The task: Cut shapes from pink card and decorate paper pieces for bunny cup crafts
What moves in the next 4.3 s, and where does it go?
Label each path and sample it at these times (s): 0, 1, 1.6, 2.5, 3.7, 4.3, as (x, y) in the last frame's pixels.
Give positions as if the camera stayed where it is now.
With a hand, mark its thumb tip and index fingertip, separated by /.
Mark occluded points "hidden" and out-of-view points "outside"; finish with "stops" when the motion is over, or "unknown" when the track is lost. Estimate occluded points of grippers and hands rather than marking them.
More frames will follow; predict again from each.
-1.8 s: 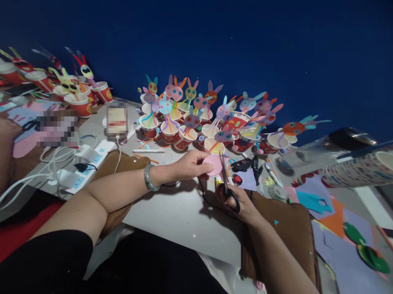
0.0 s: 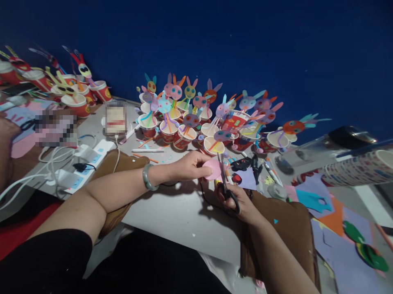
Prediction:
black-handled scissors: (225, 185) (223, 186) (223, 186) (235, 182) (232, 180) (236, 178)
small pink card circle: (212, 169) (210, 168) (209, 168) (209, 162) (169, 170) (169, 170)
pink card sheet with cutouts: hidden hidden hidden (220, 177) (208, 185) (209, 183)
left hand: (212, 172)/(207, 175) (211, 171)/(208, 175) (208, 170)/(207, 174) (210, 163)/(214, 166) (162, 173)/(164, 164) (160, 158)/(153, 162)
right hand: (229, 201)/(225, 200) (226, 202)/(224, 201) (226, 201)/(224, 201) (224, 189)/(229, 193) (215, 184)/(227, 184) (216, 185)/(228, 185)

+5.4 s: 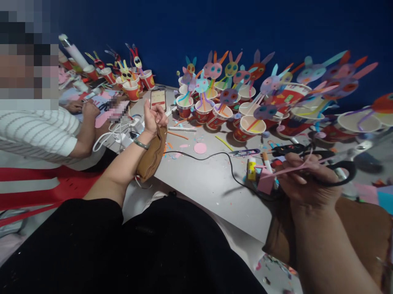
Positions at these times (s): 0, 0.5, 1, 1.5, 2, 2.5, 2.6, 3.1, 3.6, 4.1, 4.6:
black-handled scissors: (330, 167) (323, 168) (327, 165) (315, 156) (294, 155) (293, 156) (289, 154) (263, 157) stops
pink card sheet with cutouts: (289, 167) (280, 167) (284, 161) (258, 148) (251, 145) (251, 137) (250, 129) (249, 120) (255, 123) stops
left hand: (139, 98)/(160, 113) (137, 96)/(152, 111) (207, 113)/(199, 125) (263, 164)/(258, 158) (259, 161)/(257, 156) (256, 149)/(247, 153) (256, 141)/(248, 145) (252, 127)/(240, 138) (255, 131)/(239, 141) stops
right hand: (300, 160)/(310, 173) (293, 163)/(301, 176) (296, 160)/(304, 175) (276, 154)/(286, 166) (263, 156)/(274, 162) (266, 156)/(270, 162) (265, 157)/(266, 161) (250, 164)/(250, 166) (254, 166)/(254, 171) stops

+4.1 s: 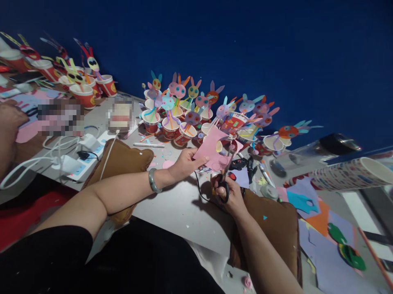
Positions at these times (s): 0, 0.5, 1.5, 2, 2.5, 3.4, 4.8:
left hand: (214, 157)/(201, 164) (212, 156)/(200, 163) (218, 170)/(213, 166) (218, 166)/(211, 167) (217, 168)/(214, 164) (218, 165)/(207, 170) (217, 167)/(208, 170)

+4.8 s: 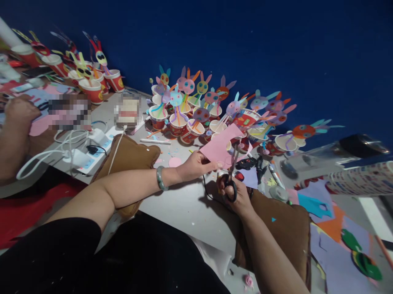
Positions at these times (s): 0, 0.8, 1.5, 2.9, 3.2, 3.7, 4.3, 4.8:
pink card sheet with cutouts: (220, 146) (221, 148) (224, 145) (230, 145) (232, 144) (231, 147) (235, 147) (236, 149)
left hand: (228, 166)/(217, 169) (227, 167)/(219, 168) (224, 164)/(212, 168) (221, 157)/(210, 162) (225, 161)/(213, 164) (222, 165)/(212, 168) (221, 162)/(210, 165) (221, 163)/(208, 165)

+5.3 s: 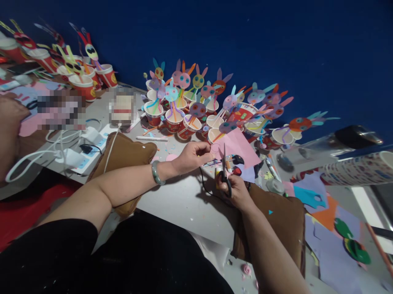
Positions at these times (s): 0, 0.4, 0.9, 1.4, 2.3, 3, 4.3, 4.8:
pink card sheet with cutouts: (235, 147) (234, 149) (233, 152) (234, 156) (235, 162) (233, 163) (232, 167) (231, 168)
left hand: (214, 155)/(204, 158) (216, 157)/(205, 159) (222, 161)/(210, 163) stops

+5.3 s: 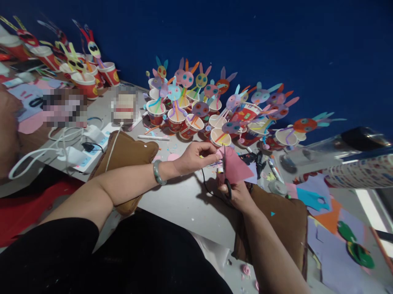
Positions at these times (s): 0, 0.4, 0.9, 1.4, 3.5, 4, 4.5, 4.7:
black-handled scissors: (226, 177) (226, 177) (223, 178) (227, 180) (211, 189) (218, 188) (271, 172) (248, 183)
pink card sheet with cutouts: (235, 167) (230, 164) (230, 166) (235, 168) (224, 186) (233, 168) (221, 145) (222, 147)
left hand: (226, 156)/(214, 158) (219, 142)/(212, 147) (221, 144)/(214, 148) (222, 147)/(215, 149) (222, 183)/(219, 181) (225, 150)/(218, 152) (218, 137)/(210, 141) (218, 140)/(211, 144)

